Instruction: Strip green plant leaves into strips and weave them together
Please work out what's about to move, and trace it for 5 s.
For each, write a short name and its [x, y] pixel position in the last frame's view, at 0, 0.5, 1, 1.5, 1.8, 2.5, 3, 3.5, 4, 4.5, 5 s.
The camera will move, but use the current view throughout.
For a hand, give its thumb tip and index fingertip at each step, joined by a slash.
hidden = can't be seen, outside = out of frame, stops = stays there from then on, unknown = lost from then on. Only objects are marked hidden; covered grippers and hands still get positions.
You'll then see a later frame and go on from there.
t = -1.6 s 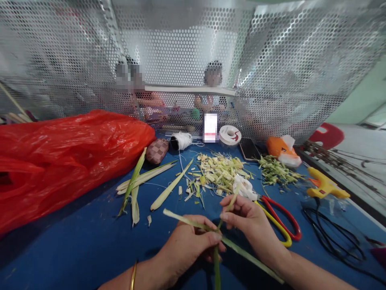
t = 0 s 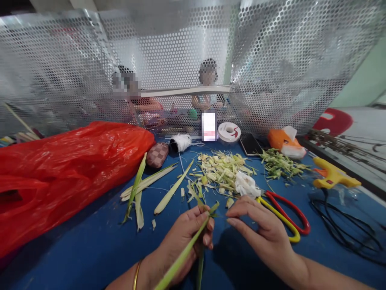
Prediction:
woven green leaf strips: [208, 216] [208, 214] [208, 215] [209, 217] [215, 219] [213, 211] [210, 211] [210, 214] [207, 220] [197, 208] [204, 215]
left hand: [211, 212]/[210, 213] [208, 209]/[211, 213] [208, 212]/[208, 213] [209, 216]/[207, 211] [204, 213]/[209, 205] [216, 221]/[221, 209] [211, 210]/[214, 207] [212, 214]/[215, 215] [216, 220]/[216, 222] [203, 204]/[205, 206] [211, 209]/[211, 212]
right hand: [229, 218]/[227, 221] [219, 224]/[227, 240] [221, 218]/[226, 229] [222, 223]/[222, 227] [229, 223]/[231, 229] [228, 209]/[228, 217] [221, 205]/[220, 213] [216, 206]/[218, 215] [207, 221]/[209, 227] [206, 256]/[199, 245] [198, 274]/[184, 252]

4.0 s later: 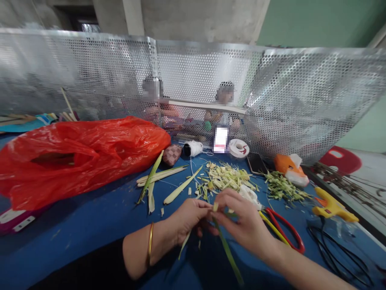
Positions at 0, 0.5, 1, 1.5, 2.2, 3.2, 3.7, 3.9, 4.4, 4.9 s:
woven green leaf strips: [213, 212] [206, 202] [211, 208] [208, 205] [209, 200] [209, 202] [213, 202] [212, 201] stops
left hand: [221, 214]/[220, 217] [211, 200]/[212, 201] [217, 206]/[217, 208] [210, 201]/[213, 200] [208, 196]/[211, 196] [213, 197]/[212, 199] [215, 200]/[214, 200] [214, 200]/[211, 200] [217, 201]/[213, 195] [217, 200]/[216, 194]
right hand: [215, 210]/[216, 217] [210, 239]/[204, 232] [202, 250]/[191, 234] [220, 200]/[220, 208] [220, 192]/[222, 199] [217, 207]/[211, 209] [219, 199]/[221, 205] [219, 200]/[219, 204] [219, 198]/[219, 198] [220, 201]/[218, 197]

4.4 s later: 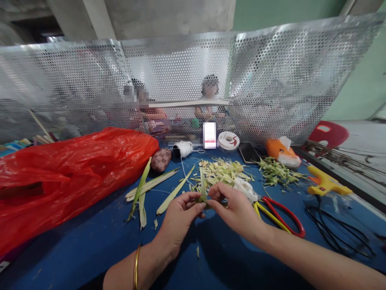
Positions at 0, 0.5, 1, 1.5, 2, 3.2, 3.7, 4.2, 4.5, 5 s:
left hand: [209, 204]/[205, 198] [208, 204]/[207, 196] [204, 198]/[205, 192] [204, 198]/[206, 193] [203, 198]/[200, 197] [204, 199]/[201, 197] [204, 200]/[202, 199] [209, 206]/[205, 208] [204, 199]/[201, 204] [204, 199]/[203, 201]
right hand: [211, 201]/[211, 200] [213, 203]/[210, 199] [224, 187]/[209, 193] [216, 197]/[205, 196] [212, 199]/[223, 209] [213, 203]/[223, 213] [214, 203]/[224, 213] [210, 201]/[217, 211] [212, 200]/[215, 207] [210, 202]/[212, 203]

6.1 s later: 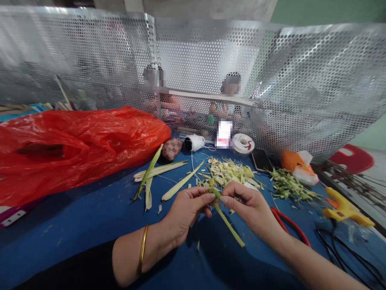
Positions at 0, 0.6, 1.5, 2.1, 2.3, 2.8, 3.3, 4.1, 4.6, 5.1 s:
woven green leaf strips: [217, 196] [218, 202] [218, 202] [217, 207] [214, 207] [216, 210] [212, 195] [212, 195] [209, 189] [209, 192]
left hand: [218, 196]/[215, 197] [222, 206]/[225, 206] [222, 201]/[224, 208] [224, 205]/[219, 210] [224, 210]/[218, 210] [222, 209]/[217, 211] [220, 201]/[213, 198] [214, 194]/[212, 194] [216, 192]/[217, 192] [217, 197]/[217, 193]
right hand: [222, 196]/[226, 203] [219, 198]/[220, 196] [218, 203]/[219, 201] [224, 205]/[226, 213] [225, 205]/[227, 214] [228, 199]/[229, 205] [213, 210]/[218, 224] [221, 208]/[226, 220] [199, 213]/[199, 218] [203, 214]/[212, 228]

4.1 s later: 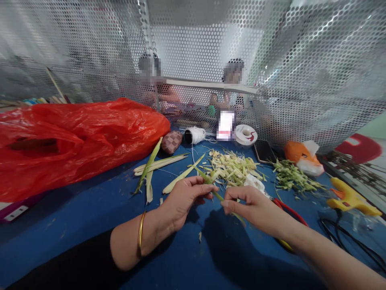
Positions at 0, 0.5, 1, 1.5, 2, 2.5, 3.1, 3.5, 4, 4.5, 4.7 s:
woven green leaf strips: [212, 187] [209, 181] [209, 185] [213, 180] [211, 183] [214, 188] [219, 202] [218, 205] [225, 211] [215, 193] [215, 194]
left hand: [215, 186]/[213, 186] [217, 185]/[218, 184] [218, 190]/[218, 185] [217, 185]/[218, 189] [214, 187]/[218, 189] [214, 191]/[216, 192] [225, 201]/[217, 210] [224, 198]/[213, 214] [234, 217]/[221, 240] [219, 187]/[219, 203] [219, 184]/[216, 198]
right hand: [222, 200]/[228, 212] [200, 205]/[200, 210] [204, 207]/[213, 220] [207, 203]/[212, 217] [205, 210]/[211, 223] [226, 182]/[227, 196] [221, 188]/[225, 194] [234, 172]/[235, 166] [217, 194]/[225, 201] [227, 187]/[226, 192] [220, 203]/[227, 213]

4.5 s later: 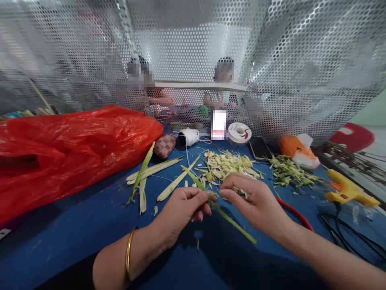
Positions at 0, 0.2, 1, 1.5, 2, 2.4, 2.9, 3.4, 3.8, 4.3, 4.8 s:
woven green leaf strips: [209, 199] [209, 199] [210, 204] [210, 208] [213, 211] [214, 212] [216, 219] [216, 219] [208, 191] stops
left hand: [214, 192]/[214, 208] [212, 189]/[211, 203] [216, 196]/[213, 208] [218, 201]/[210, 214] [222, 214]/[215, 223] [222, 217]/[215, 223] [225, 216]/[216, 232] [227, 232]/[222, 249] [212, 191]/[216, 195] [215, 195]/[218, 193] [214, 197]/[217, 193]
right hand: [221, 191]/[221, 197] [215, 208]/[224, 219] [219, 192]/[215, 191] [215, 203]/[219, 210] [220, 211]/[224, 218] [222, 210]/[224, 218] [213, 204]/[219, 209] [213, 206]/[219, 215] [225, 196]/[223, 200] [206, 205]/[203, 217] [206, 208]/[206, 221]

